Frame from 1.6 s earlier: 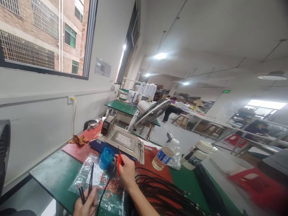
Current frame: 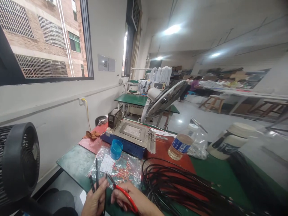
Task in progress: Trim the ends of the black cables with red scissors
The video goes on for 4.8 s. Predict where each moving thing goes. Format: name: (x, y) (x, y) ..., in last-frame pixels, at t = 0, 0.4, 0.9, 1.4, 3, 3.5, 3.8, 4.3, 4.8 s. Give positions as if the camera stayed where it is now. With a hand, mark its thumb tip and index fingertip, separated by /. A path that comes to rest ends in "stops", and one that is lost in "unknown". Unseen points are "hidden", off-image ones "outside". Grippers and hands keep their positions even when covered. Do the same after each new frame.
red-handled scissors: (122, 191) (122, 191) (126, 181) (121, 194) (266, 203) (130, 187) (133, 187) (130, 193) (133, 189)
small bunch of black cables: (95, 183) (95, 183) (94, 183) (95, 184) hidden hidden hidden (107, 194) (109, 194)
right hand: (114, 189)/(112, 205) (114, 188)/(112, 204) (121, 173)/(113, 192) (114, 191)/(111, 207) (254, 190)/(262, 203) (119, 193)/(119, 193) (122, 189)/(122, 192) (120, 203)/(120, 198) (121, 190)/(126, 194)

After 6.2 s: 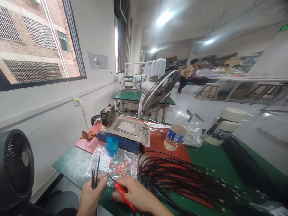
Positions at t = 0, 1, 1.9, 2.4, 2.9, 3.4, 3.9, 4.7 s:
red-handled scissors: (121, 190) (125, 182) (124, 182) (125, 182) (125, 185) (125, 183) (126, 179) (126, 182)
small bunch of black cables: (95, 179) (106, 184) (106, 184) (107, 183) (107, 185) (106, 185) (102, 184) (105, 185)
single black cable: (135, 213) (136, 214) outside (136, 215) outside outside (136, 215) outside
left hand: (109, 175)/(106, 176) (115, 184)/(116, 191) (113, 183)/(116, 187) (114, 184)/(116, 193) (113, 186)/(116, 195) (114, 185)/(115, 191) (108, 182)/(112, 191) (111, 182)/(115, 196)
right hand: (112, 197)/(125, 194) (116, 180)/(119, 193) (116, 181)/(119, 195) (117, 175)/(118, 195) (116, 180)/(121, 199) (117, 180)/(120, 195) (117, 177)/(118, 184) (114, 183)/(118, 188)

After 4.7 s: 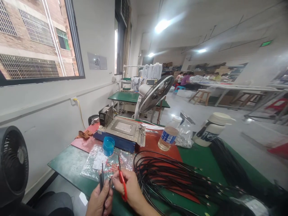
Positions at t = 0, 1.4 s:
red-handled scissors: (122, 179) (105, 202)
small bunch of black cables: (102, 182) (93, 189)
left hand: (107, 179)/(111, 192) (103, 181)/(105, 185)
right hand: (111, 180)/(114, 185) (104, 203)/(105, 205)

